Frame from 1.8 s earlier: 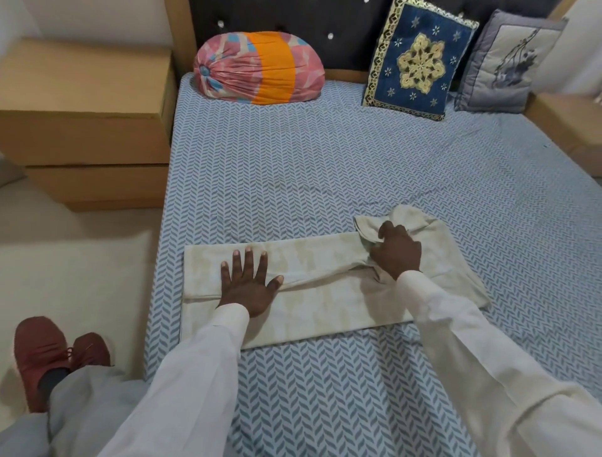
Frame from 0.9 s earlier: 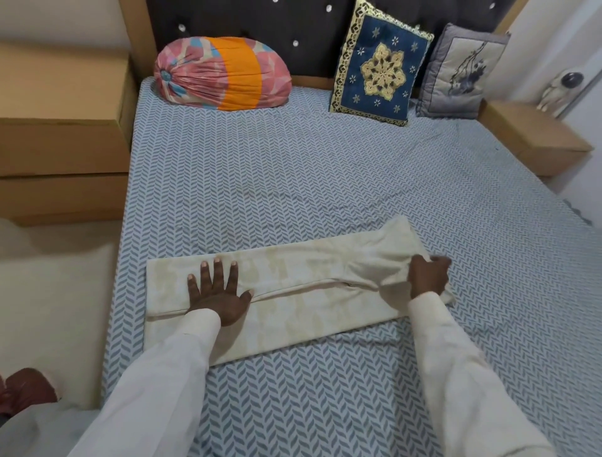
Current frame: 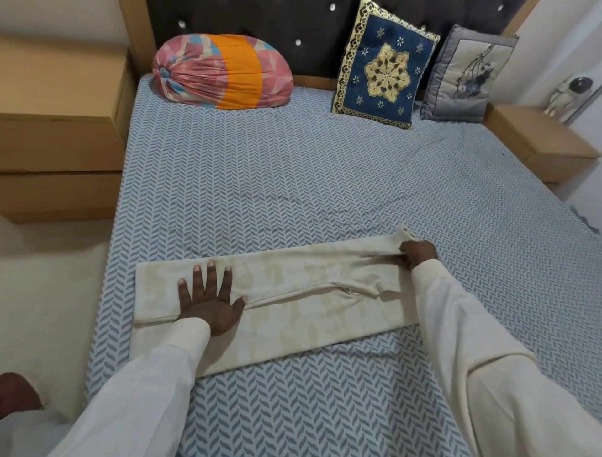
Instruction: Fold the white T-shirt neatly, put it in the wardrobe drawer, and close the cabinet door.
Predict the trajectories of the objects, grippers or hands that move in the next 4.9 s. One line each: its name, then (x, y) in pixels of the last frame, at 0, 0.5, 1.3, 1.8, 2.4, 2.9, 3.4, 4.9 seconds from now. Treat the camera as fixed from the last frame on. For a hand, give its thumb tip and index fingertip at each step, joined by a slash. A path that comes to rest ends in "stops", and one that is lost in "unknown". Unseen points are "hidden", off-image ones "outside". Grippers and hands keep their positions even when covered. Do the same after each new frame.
white T-shirt: (287, 302) (289, 303) (291, 302) (294, 303) (306, 292) (297, 304) (313, 311) (306, 321)
left hand: (244, 295)/(227, 268) (245, 295)/(227, 267) (245, 295)/(227, 267) (229, 305)/(221, 276) (182, 317)/(165, 282) (150, 365)/(132, 360) (166, 371)/(157, 362) (151, 374)/(152, 370)
right hand: (400, 251)/(406, 250) (358, 251)/(358, 251) (354, 252)/(357, 248) (325, 277)/(324, 262) (259, 282)/(266, 266) (156, 300)/(177, 292) (151, 284)/(176, 267) (145, 324)/(138, 294)

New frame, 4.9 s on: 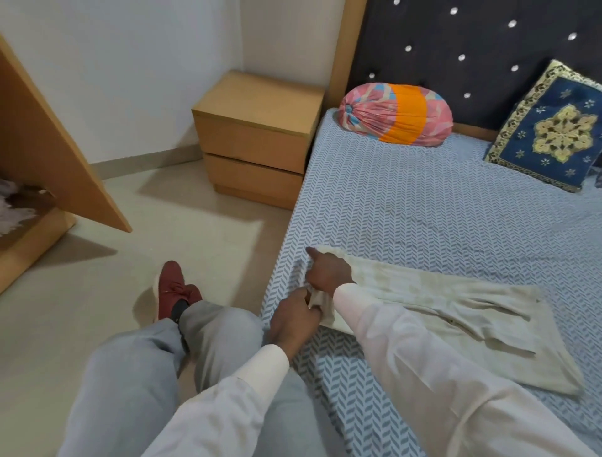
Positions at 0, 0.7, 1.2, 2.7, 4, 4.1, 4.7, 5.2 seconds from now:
white T-shirt: (437, 316) (410, 303) (425, 315) (440, 300) (344, 297) (346, 294) (341, 286) (337, 285)
left hand: (315, 303)/(314, 302) (326, 320)/(328, 303) (366, 346)/(363, 312) (380, 342)/(373, 337) (394, 323)/(380, 323) (386, 296)/(381, 312) (376, 304)/(374, 294) (387, 297)/(386, 287)
right hand: (312, 272)/(309, 252) (357, 293)/(357, 266) (472, 318)/(467, 288) (383, 286)/(372, 274) (413, 307)/(416, 297) (403, 309)/(401, 299) (405, 292)/(410, 299) (403, 307)/(408, 303)

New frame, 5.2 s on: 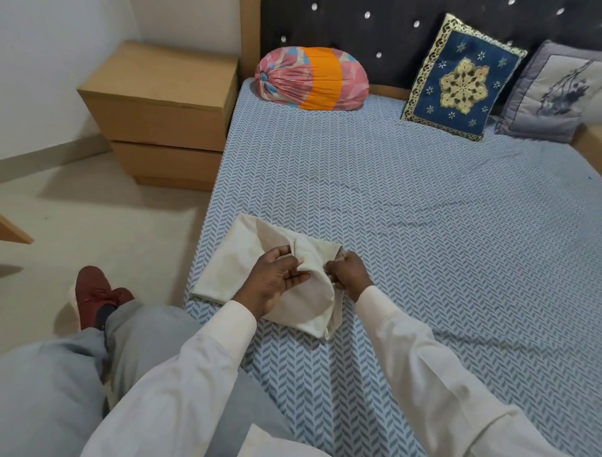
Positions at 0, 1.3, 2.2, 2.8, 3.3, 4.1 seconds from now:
white T-shirt: (259, 259) (265, 264) (272, 272) (277, 271) stops
left hand: (303, 261)/(304, 252) (317, 250)/(313, 241) (309, 317)/(313, 308) (308, 296)/(307, 296) (311, 304)/(318, 305) (320, 313)/(325, 312)
right hand: (327, 269)/(332, 265) (327, 262)/(324, 255) (335, 250)/(353, 245) (346, 299)/(341, 300) (331, 309)/(335, 313) (336, 327)/(341, 331)

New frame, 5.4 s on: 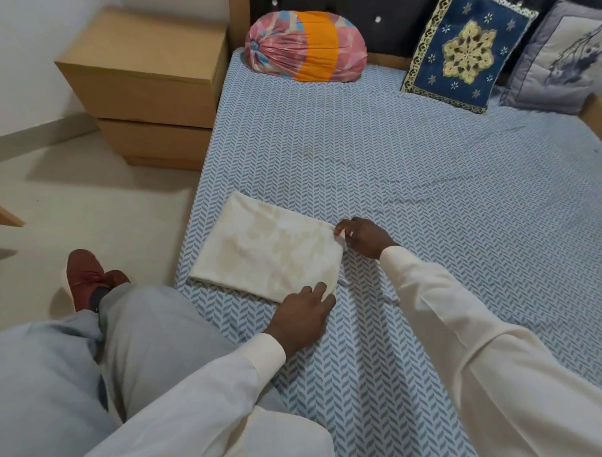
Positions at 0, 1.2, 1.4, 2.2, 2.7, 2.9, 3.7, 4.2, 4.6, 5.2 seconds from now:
white T-shirt: (271, 251) (309, 282) (308, 281) (301, 272) (294, 290) stops
left hand: (315, 331)/(322, 310) (216, 237)/(228, 225) (243, 212)/(248, 194) (256, 324)/(245, 324) (240, 290)/(231, 295) (252, 266)/(246, 267) (250, 266)/(239, 272) (247, 326)/(234, 325) (249, 323)/(232, 323) (267, 221)/(256, 198)
right hand: (349, 238)/(337, 234) (388, 222)/(388, 218) (371, 212)/(372, 208) (336, 329)/(339, 316) (337, 288)/(350, 293) (335, 271)/(350, 273) (330, 270)/(335, 275) (332, 311)/(329, 315) (336, 253)/(341, 261) (336, 226)/(336, 232)

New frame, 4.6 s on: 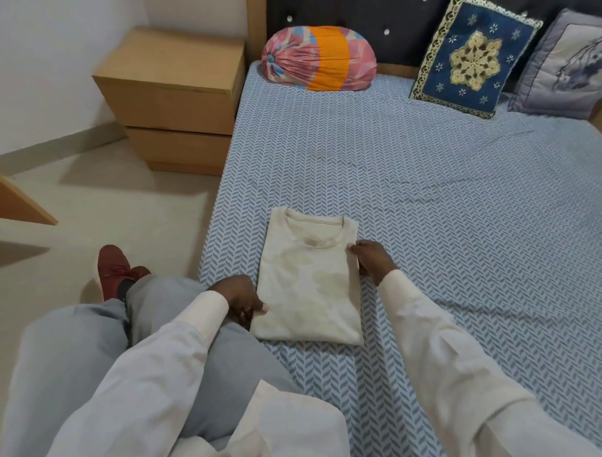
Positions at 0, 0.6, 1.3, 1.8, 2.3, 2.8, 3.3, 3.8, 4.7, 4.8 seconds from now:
white T-shirt: (309, 277) (309, 278) (309, 274) (310, 274) (309, 276) (310, 274) (312, 274) (246, 224) outside outside
left hand: (268, 310)/(252, 310) (284, 216)/(274, 196) (282, 216)/(267, 219) (277, 309)/(254, 312) (279, 269)/(261, 241) (279, 256)/(282, 234) (284, 269)/(283, 234) (215, 228)/(219, 190) outside outside
right hand: (349, 247)/(353, 254) (348, 222)/(349, 228) (346, 219)/(353, 225) (342, 302)/(352, 316) (342, 265)/(364, 251) (341, 256)/(352, 240) (336, 268)/(341, 241) (275, 219)/(279, 185) outside outside

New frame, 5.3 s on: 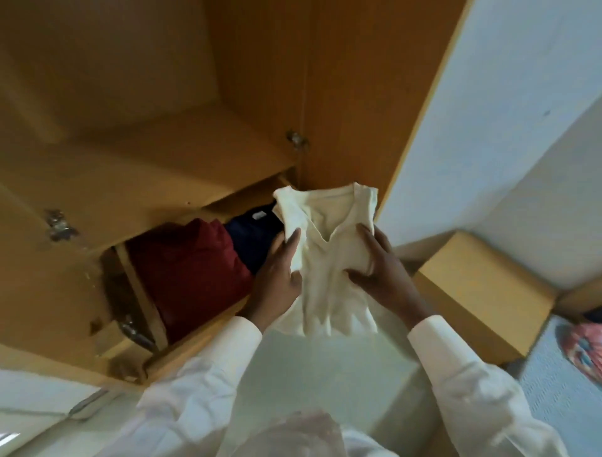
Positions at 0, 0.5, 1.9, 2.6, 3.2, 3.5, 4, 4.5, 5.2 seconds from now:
white T-shirt: (325, 261) (262, 165) (268, 192) (264, 189) (253, 178) stops
red collared shirt: (188, 273) (188, 273) (188, 273) (193, 271) (197, 263) (191, 258) (190, 253) (183, 226) (183, 226)
wooden wardrobe drawer: (221, 283) (221, 283) (221, 283) (221, 283) (221, 283) (221, 283) (247, 259) (233, 243) (224, 239)
left hand: (295, 272)/(296, 229) (243, 209)/(228, 177) (236, 258)/(215, 235) (236, 275)/(210, 263) (210, 296)/(190, 288) (211, 295)/(193, 291) (203, 295)/(195, 289) (189, 247)/(183, 258) (197, 250)/(203, 248)
right hand: (345, 272)/(360, 224) (294, 186)/(283, 151) (278, 255)/(275, 223) (270, 256)/(266, 218) (223, 304)/(203, 281) (212, 295)/(197, 272) (212, 271)/(200, 247) (269, 226)/(267, 231) (273, 217)/(271, 222)

